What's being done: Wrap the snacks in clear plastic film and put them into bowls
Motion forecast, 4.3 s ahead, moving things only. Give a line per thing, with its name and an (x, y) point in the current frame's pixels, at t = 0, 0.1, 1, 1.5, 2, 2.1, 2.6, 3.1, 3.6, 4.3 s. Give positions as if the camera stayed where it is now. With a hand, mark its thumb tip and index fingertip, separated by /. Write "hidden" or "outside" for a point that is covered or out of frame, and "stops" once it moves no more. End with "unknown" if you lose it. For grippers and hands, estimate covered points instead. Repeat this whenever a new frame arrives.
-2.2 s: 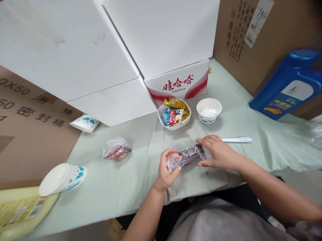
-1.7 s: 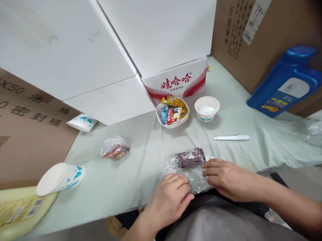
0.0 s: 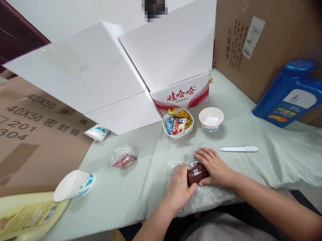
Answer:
dark brown snack packets: (197, 173) (195, 172) (152, 121) (165, 120) stops
clear plastic film sheet: (200, 189) (200, 189) (200, 189) (200, 189) (189, 179) (190, 179) (189, 177) (190, 179) (186, 179) (194, 179)
left hand: (190, 182)/(191, 171) (188, 181)/(190, 171) (156, 128)/(147, 123) (177, 138)/(176, 133) (189, 177)/(189, 160) (189, 177)/(186, 158) (176, 174)/(176, 160) (177, 169)/(173, 153) (164, 160)/(160, 153) (164, 208)/(167, 214)
right hand: (198, 184)/(193, 155) (198, 184)/(193, 155) (197, 181)/(193, 157) (197, 179)/(193, 157) (200, 165)/(194, 157) (197, 174)/(192, 158) (198, 176)/(198, 151) (195, 163)/(194, 141) (196, 163)/(197, 141) (231, 195)/(226, 199)

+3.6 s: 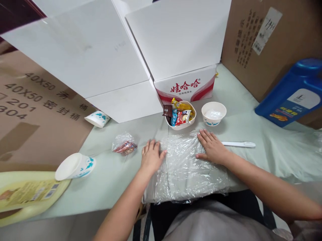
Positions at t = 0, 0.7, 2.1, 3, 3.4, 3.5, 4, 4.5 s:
clear plastic film sheet: (184, 169) (192, 169) (196, 151) (194, 155) (192, 147) (191, 146) (189, 146) (195, 155)
left hand: (164, 150)/(160, 143) (162, 192)/(165, 197) (187, 167)/(187, 149) (168, 174)/(172, 172) (165, 150)/(167, 149) (166, 146)/(167, 145) (164, 145)/(165, 143) (197, 170)/(195, 154)
right hand: (195, 154)/(197, 134) (227, 184)/(221, 188) (218, 135)/(219, 133) (224, 170)/(219, 164) (221, 144)/(217, 143) (217, 139)/(215, 139) (214, 139)/(215, 140) (225, 158)/(219, 152)

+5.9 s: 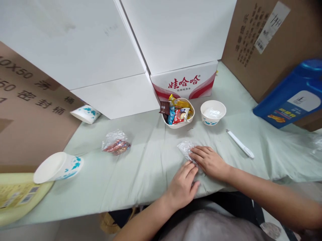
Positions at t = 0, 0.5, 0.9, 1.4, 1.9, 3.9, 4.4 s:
clear plastic film sheet: (190, 153) (192, 155) (192, 150) (189, 147) (192, 146) hidden hidden
red-orange snack packets: (117, 146) (117, 146) (117, 146) (117, 146) (117, 146) (161, 146) (187, 164)
clear plastic film sheet: (116, 141) (116, 141) (116, 141) (116, 141) (116, 141) (160, 142) (187, 162)
white utility knife: (241, 144) (241, 144) (241, 144) (241, 144) (241, 144) hidden (234, 137)
left hand: (197, 181)/(200, 169) (188, 157)/(188, 156) (185, 159)/(192, 159) (182, 156)/(189, 152) (188, 159)/(193, 153) (163, 149)/(157, 136) (186, 176)/(190, 166)
right hand: (196, 162)/(189, 155) (201, 172)/(197, 164) (200, 157)/(195, 157) (189, 141)/(190, 142) (194, 137)/(192, 137) unknown

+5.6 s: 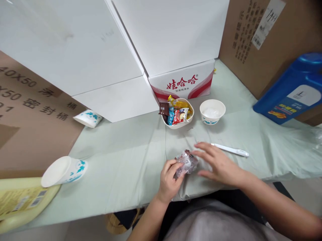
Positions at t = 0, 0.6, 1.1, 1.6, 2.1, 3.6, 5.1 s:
red-orange snack packets: (185, 164) (177, 164) (180, 167) (183, 167) (164, 156) (167, 107) (167, 107)
clear plastic film sheet: (185, 163) (178, 158) (181, 173) (182, 178) (182, 178) (181, 172) (185, 161)
left hand: (182, 170)/(184, 165) (147, 163)/(145, 165) (145, 187)/(151, 182) (183, 177)/(181, 160) (160, 159)/(162, 155) (163, 150)/(162, 144) (159, 159)/(158, 155)
right hand: (200, 168)/(193, 153) (215, 147)/(213, 147) (212, 173)/(212, 177) (192, 176)/(183, 156) (189, 179)/(184, 154) (193, 170)/(193, 151) (213, 148)/(209, 145)

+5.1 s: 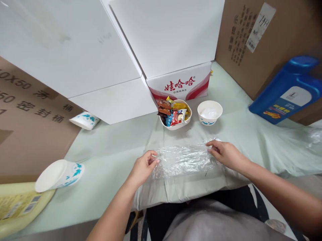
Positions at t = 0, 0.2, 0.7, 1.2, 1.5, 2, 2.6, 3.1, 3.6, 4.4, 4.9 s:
clear plastic film sheet: (184, 161) (184, 159) (184, 159) (186, 159) (184, 159) (184, 154) (183, 150) (182, 149) (186, 164) (187, 154) (183, 152)
left hand: (158, 160)/(157, 157) (158, 158)/(157, 153) (158, 152)/(156, 147) (184, 177)/(185, 158) (173, 181)/(173, 160) (154, 172)/(158, 171) (156, 152)/(155, 148) (177, 167)/(175, 150) (190, 176)/(189, 163) (184, 176)/(180, 155) (187, 175)/(192, 164)
right hand: (211, 149)/(207, 146) (210, 146)/(208, 142) (209, 147)/(208, 143) (200, 160)/(196, 145) (206, 178)/(197, 156) (216, 169)/(214, 166) (208, 139)/(209, 140) (196, 168)/(189, 147) (211, 191)/(204, 182) (185, 143)/(181, 139) (183, 147)/(181, 146)

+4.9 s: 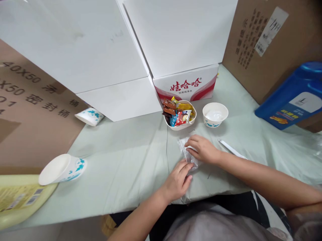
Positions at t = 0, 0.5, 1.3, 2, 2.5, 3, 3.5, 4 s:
white paper bowl with teal print: (215, 114) (215, 114) (215, 114) (215, 114) (215, 114) (215, 114) (213, 108) (225, 87)
left hand: (190, 176)/(195, 165) (184, 155)/(185, 155) (184, 155)/(186, 150) (188, 159)/(191, 157) (178, 148)/(180, 148) (179, 150)/(181, 148) (177, 148)/(179, 147) (176, 148)/(177, 147)
right hand: (187, 148)/(184, 146) (186, 156)/(183, 149) (193, 161)/(187, 163) (193, 142)/(193, 141) (193, 150)/(188, 150) (205, 124)/(208, 118) (209, 116)/(207, 114) (226, 93)/(227, 86)

